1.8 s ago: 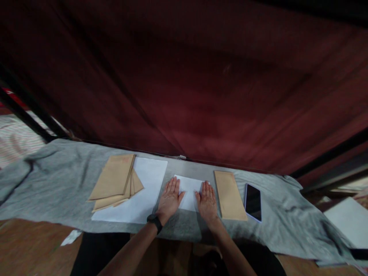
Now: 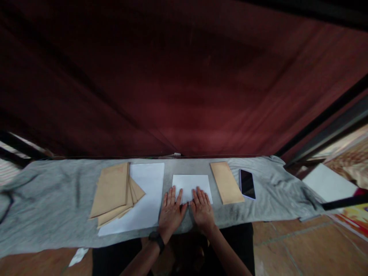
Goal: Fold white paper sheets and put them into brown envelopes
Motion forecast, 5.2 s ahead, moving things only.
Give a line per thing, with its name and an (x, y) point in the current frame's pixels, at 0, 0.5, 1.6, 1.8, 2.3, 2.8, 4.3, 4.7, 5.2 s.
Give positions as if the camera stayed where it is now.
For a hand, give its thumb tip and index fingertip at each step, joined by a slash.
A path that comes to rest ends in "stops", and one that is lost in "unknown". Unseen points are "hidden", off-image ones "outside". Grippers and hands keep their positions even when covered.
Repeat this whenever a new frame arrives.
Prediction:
folded white paper sheet: (191, 189) (191, 190) (190, 188) (192, 189) (190, 187) (190, 188) (195, 183) (185, 181) (188, 190)
left hand: (184, 205)/(182, 190) (184, 204)/(182, 190) (183, 201)/(181, 188) (189, 192)/(189, 181) (186, 188)/(181, 178) (182, 195)/(178, 183) (194, 195)/(194, 185) (180, 185)/(185, 184) (195, 205)/(197, 210)
right hand: (192, 203)/(193, 191) (197, 199)/(198, 187) (199, 191)/(200, 182) (194, 189)/(193, 180) (199, 183)/(204, 175) (204, 197)/(208, 186) (205, 188)/(204, 194) (204, 191)/(204, 185) (209, 194)/(207, 186)

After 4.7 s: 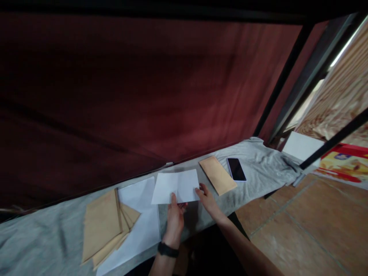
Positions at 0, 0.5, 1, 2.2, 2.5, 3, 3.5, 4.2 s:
folded white paper sheet: (177, 187) (184, 195) stops
left hand: (173, 193)/(179, 190) (192, 207)/(196, 211) (191, 209)/(186, 197) (178, 196)/(173, 186) (178, 197)/(171, 188) (178, 203)/(171, 193) (190, 223)/(190, 208) (186, 213)/(184, 201)
right hand: (198, 190)/(197, 185) (204, 191)/(201, 184) (204, 193)/(201, 187) (188, 189)/(190, 179) unknown

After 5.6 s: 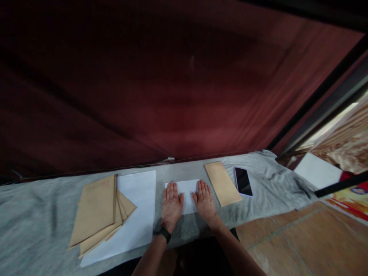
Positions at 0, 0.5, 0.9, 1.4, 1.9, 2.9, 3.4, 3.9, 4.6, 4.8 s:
folded white paper sheet: (185, 197) (186, 197) (185, 197) (184, 196) (183, 198) (186, 198) (187, 197) (189, 185) (187, 198) (187, 198)
left hand: (181, 195)/(175, 184) (182, 195)/(175, 185) (180, 196)/(178, 185) (182, 195)/(174, 185) (180, 206)/(176, 193) (180, 225)/(172, 209) (179, 225)/(172, 209) (176, 225)/(171, 209) (177, 222)/(184, 210) (176, 224)/(184, 212)
right hand: (194, 195)/(199, 183) (199, 203)/(204, 191) (185, 195)/(185, 186) (188, 194)/(192, 183) (191, 194)/(196, 183) (202, 203)/(202, 193) (194, 185)/(192, 178) (201, 182)/(202, 186) (204, 203)/(201, 200) (191, 202)/(186, 199)

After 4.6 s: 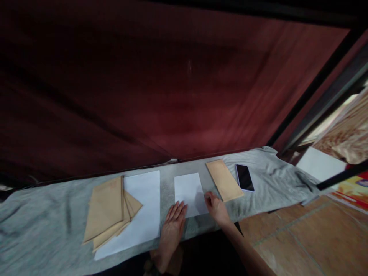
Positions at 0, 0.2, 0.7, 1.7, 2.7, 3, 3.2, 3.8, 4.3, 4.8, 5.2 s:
left hand: (181, 218)/(187, 206) (181, 220)/(188, 208) (183, 221)/(187, 208) (183, 220)/(187, 206) (185, 223)/(185, 205) (187, 222)/(187, 207) (186, 221)/(186, 208) (181, 218)/(185, 215) (172, 219)/(183, 210) (177, 203)/(179, 207) (176, 196)/(176, 199)
right hand: (206, 199)/(203, 197) (193, 199)/(189, 196) (180, 192)/(174, 185) (195, 225)/(189, 208) (196, 221)/(190, 207) (195, 219)/(190, 208) (196, 219)/(191, 208) (205, 210)/(199, 207) (209, 210)/(200, 204) (203, 196)/(202, 199) (201, 191)/(202, 193)

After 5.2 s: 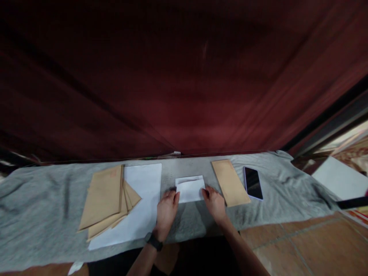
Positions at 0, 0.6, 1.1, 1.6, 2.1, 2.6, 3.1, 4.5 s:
left hand: (177, 193)/(177, 197) (177, 189)/(176, 192) (178, 187)/(176, 189) (177, 187)/(175, 187) (177, 188)/(175, 188) (197, 195)/(192, 183) (185, 195)/(180, 182) (180, 198)/(177, 186)
right hand: (204, 191)/(205, 193) (203, 187)/(205, 189) (203, 186)/(205, 187) (191, 188)/(191, 180) (194, 193)/(196, 181) (199, 195)/(198, 182) (203, 195)/(204, 183) (206, 200)/(207, 187)

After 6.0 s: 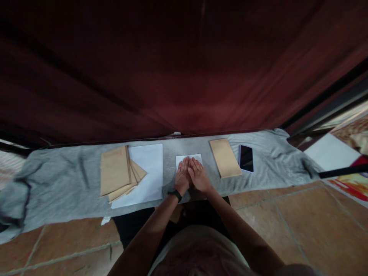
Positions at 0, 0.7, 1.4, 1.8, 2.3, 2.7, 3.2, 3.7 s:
left hand: (192, 172)/(192, 161) (184, 168)/(181, 158) (183, 168)/(179, 158) (183, 168)/(179, 158) (185, 168)/(182, 159) (202, 169)/(201, 160) (186, 168)/(183, 158) (181, 172)/(180, 161)
right hand: (190, 170)/(190, 161) (191, 166)/(194, 156) (189, 176)/(190, 165) (192, 180)/(195, 168) (197, 179)/(201, 167) (197, 180)/(200, 169) (198, 179)/(201, 167) (184, 170)/(186, 162)

